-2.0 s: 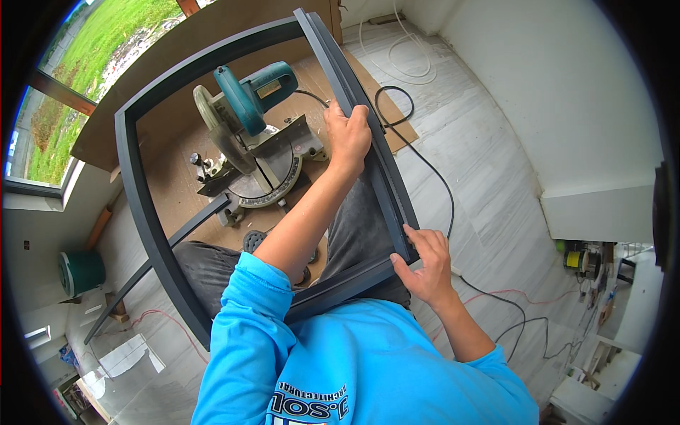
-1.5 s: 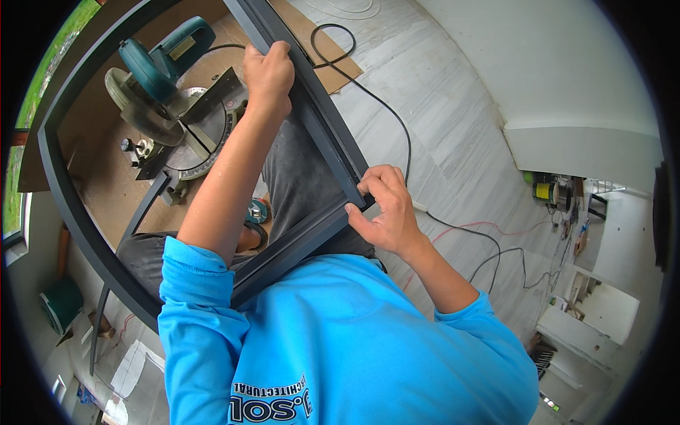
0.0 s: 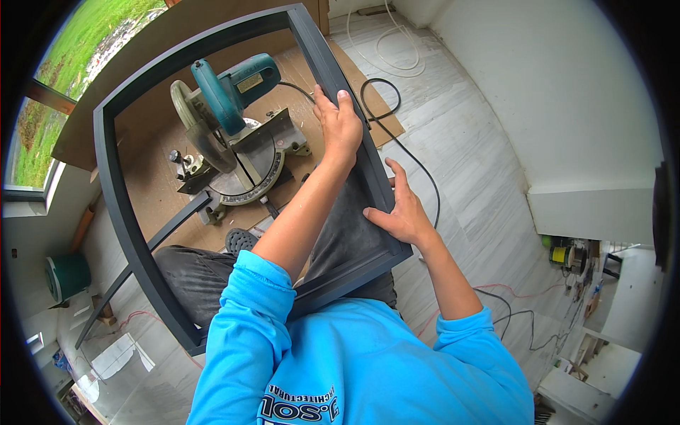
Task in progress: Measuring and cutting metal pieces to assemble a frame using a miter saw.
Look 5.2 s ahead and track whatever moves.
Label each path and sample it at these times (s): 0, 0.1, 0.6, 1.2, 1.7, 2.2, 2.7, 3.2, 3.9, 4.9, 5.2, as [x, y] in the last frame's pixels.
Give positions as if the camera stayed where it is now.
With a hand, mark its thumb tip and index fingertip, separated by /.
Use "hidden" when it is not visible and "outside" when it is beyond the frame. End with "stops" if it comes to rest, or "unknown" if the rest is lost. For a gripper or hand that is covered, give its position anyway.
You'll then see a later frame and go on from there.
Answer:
dark gray rectangular metal frame: [363, 143] [363, 136] [362, 145] [353, 133] [343, 117] [587, 191] [579, 270] [388, 172] [391, 184] stops
teal and red tape measure: [289, 248] [289, 248] [289, 248] [289, 248] [289, 248] [289, 248] [289, 248] [289, 248] hidden [321, 258] [394, 298]
left hand: [340, 89]/[319, 89] [331, 81]/[334, 90] [323, 62]/[351, 87] [337, 79]/[359, 102] [124, 225]/[119, 225] [77, 155]/[101, 153] [66, 238]/[81, 219] [138, 261]/[140, 266] [302, 244]/[303, 232] [301, 331]/[257, 261] [299, 350]/[281, 337]
right hand: [369, 209]/[387, 164] [369, 209]/[384, 160] [370, 212]/[379, 162] [301, 54]/[330, 40] [315, 70]/[328, 71] [544, 48]/[538, 58] [540, 124]/[529, 120] [330, 87]/[342, 85] [450, 187]/[449, 165] [305, 306]/[268, 266] [378, 332]/[372, 314]

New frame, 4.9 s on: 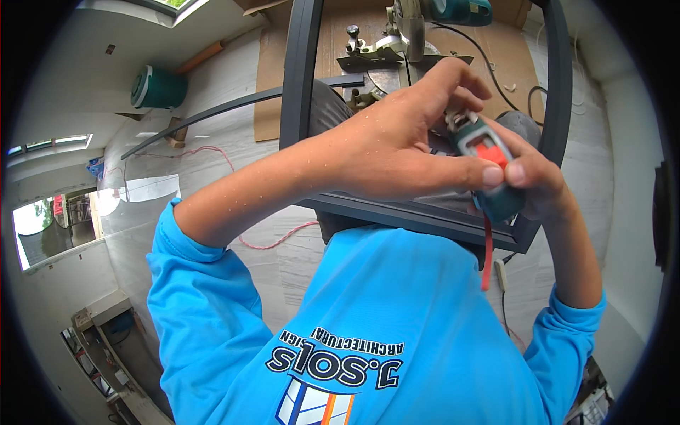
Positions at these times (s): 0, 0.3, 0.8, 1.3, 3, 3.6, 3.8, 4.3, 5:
teal and red tape measure: [491, 168] [499, 261] [567, 273] [546, 278] [580, 100] [584, 63] [580, 59] [569, 50] [602, 209]
left hand: [487, 191]/[478, 111] [430, 230]/[421, 206] [289, 179]/[290, 173] [274, 185]/[276, 177] outside outside outside outside outside
right hand: [511, 168]/[456, 135] [501, 265]/[487, 254] [551, 262]/[557, 268] [539, 261]/[549, 267] [596, 83]/[592, 79] [587, 39]/[584, 36] [587, 38]/[585, 35] [592, 46]/[595, 43] [593, 180]/[582, 176]

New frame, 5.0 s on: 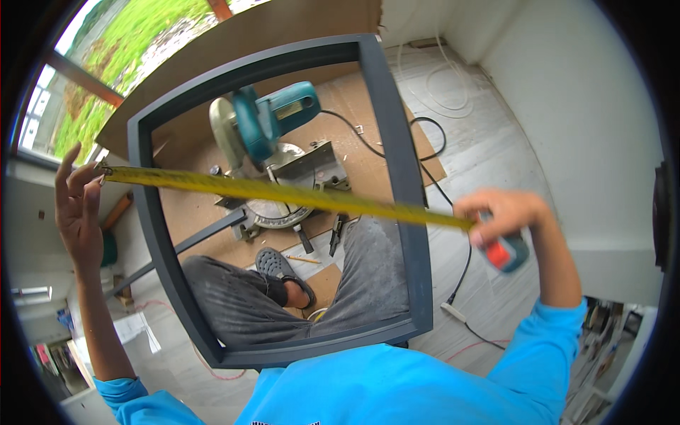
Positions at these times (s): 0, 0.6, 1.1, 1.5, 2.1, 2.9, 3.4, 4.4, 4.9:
dark gray rectangular metal frame: [404, 170] [405, 183] [557, 204] [505, 154] [439, 189] [436, 179] [427, 175] stops
teal and red tape measure: [501, 248] [444, 269] [514, 287] [462, 320] [435, 328] [458, 309] [474, 298] [416, 240] [298, 248]
long dark gray metal strip: [181, 245] [181, 245] [181, 245] [181, 245] [181, 245] [166, 243] [168, 246] [234, 222] [234, 222]
left hand: [102, 180]/[93, 152] [199, 304]/[187, 290] [216, 206]/[191, 161] [444, 178]/[441, 153] [407, 201]/[400, 188] [233, 237]/[234, 227] [230, 225]/[231, 215] [351, 220]/[344, 220] [319, 231]/[323, 235]
right hand: [469, 242]/[463, 229] [439, 250]/[425, 209] [533, 264]/[521, 232] [477, 301]/[470, 307] [440, 309]/[434, 317] [455, 289]/[448, 306] [477, 271]/[461, 286] [415, 224]/[409, 235] [325, 237]/[323, 237]

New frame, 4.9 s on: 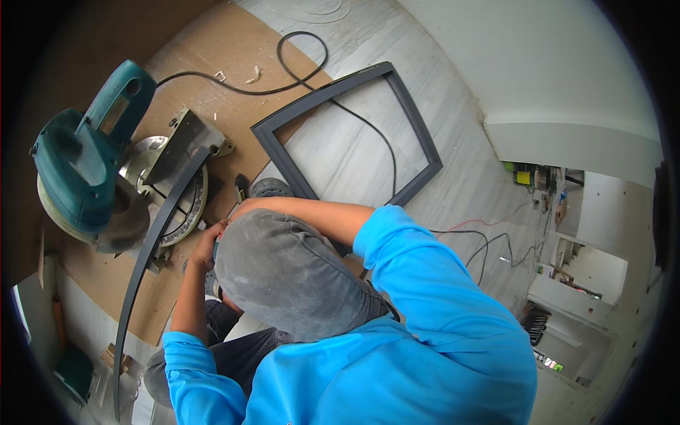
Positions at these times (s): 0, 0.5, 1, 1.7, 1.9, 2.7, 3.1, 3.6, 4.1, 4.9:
teal and red tape measure: [217, 250] [140, 309] [145, 303] [158, 284] [158, 289] [160, 283] [160, 291] [223, 283] [232, 279] [245, 272]
long dark gray metal strip: [146, 253] [140, 275] [139, 277] [145, 263] [135, 299] [137, 295] [135, 300] [137, 271] [137, 271] [139, 304]
black utility knife: [240, 189] [240, 189] [240, 189] [247, 203] [252, 201] hidden hidden [271, 95] [201, 236] [149, 259]
left hand: [227, 222]/[233, 221] [145, 278]/[142, 292] [148, 277]/[139, 294] [151, 261]/[141, 265] [150, 268]/[137, 262] [152, 256]/[142, 265] [160, 266]/[140, 264] [228, 258]/[212, 264] [269, 259]/[256, 248] [129, 320]/[131, 315]
right hand: [236, 220]/[234, 220] [217, 145]/[228, 142] [215, 162]/[202, 155] [256, 202]/[245, 198] [254, 205]/[246, 203] [260, 89]/[264, 86] [262, 101]/[260, 101] [273, 106]/[275, 108] [215, 229]/[206, 226] [161, 252]/[145, 248]

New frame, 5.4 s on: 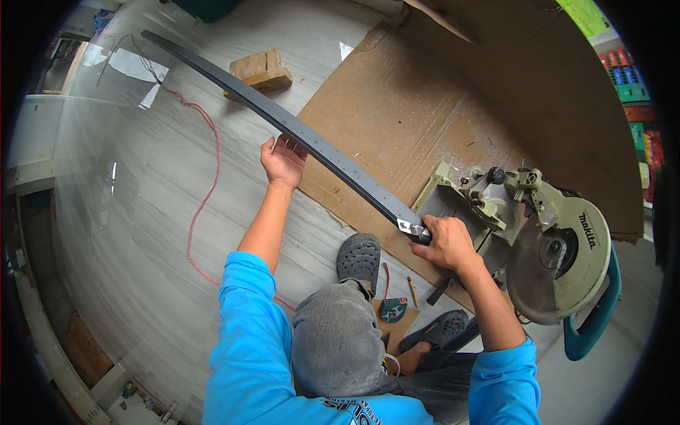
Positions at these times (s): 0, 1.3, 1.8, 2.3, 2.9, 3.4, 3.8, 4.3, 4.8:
teal and red tape measure: [393, 310] [393, 310] [393, 310] [393, 310] [380, 291] [448, 324] [444, 297] [426, 262] [406, 224]
long dark gray metal strip: [329, 156] [340, 155] [383, 179] [411, 191] stops
black utility knife: [418, 232] [435, 236] [436, 273] [438, 341] outside [468, 314] [495, 310] [517, 308] [520, 308]
left hand: [278, 133]/[290, 129] [284, 114]/[286, 114] [297, 109]/[302, 109] [400, 225]/[395, 210] [384, 309]/[391, 281] [464, 324]/[453, 325] [438, 290]/[432, 283] [426, 220]/[415, 203] [416, 198]/[403, 179]
right hand: [416, 246]/[430, 235] [432, 246]/[442, 231] [435, 282]/[449, 256] [432, 344]/[428, 340] outside/[508, 424] [460, 325]/[457, 322] [494, 305]/[492, 301] [523, 299]/[522, 297] [528, 302]/[526, 305]

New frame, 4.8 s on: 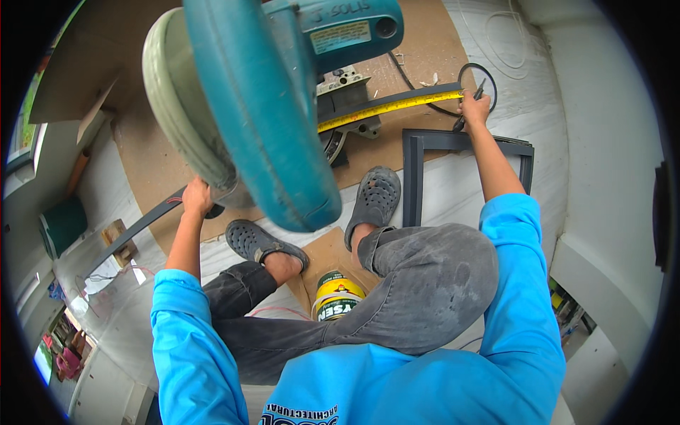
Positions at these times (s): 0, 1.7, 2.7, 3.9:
teal and red tape measure: [212, 207] hidden [221, 199] [226, 197]
long dark gray metal strip: [175, 200] hidden [236, 162] [242, 160]
black utility knife: [470, 106] [330, 169] [331, 168] [336, 168]
right hand: [469, 92]/[473, 96] [313, 141]/[322, 137] [310, 145]/[320, 137] [317, 139]/[323, 138]

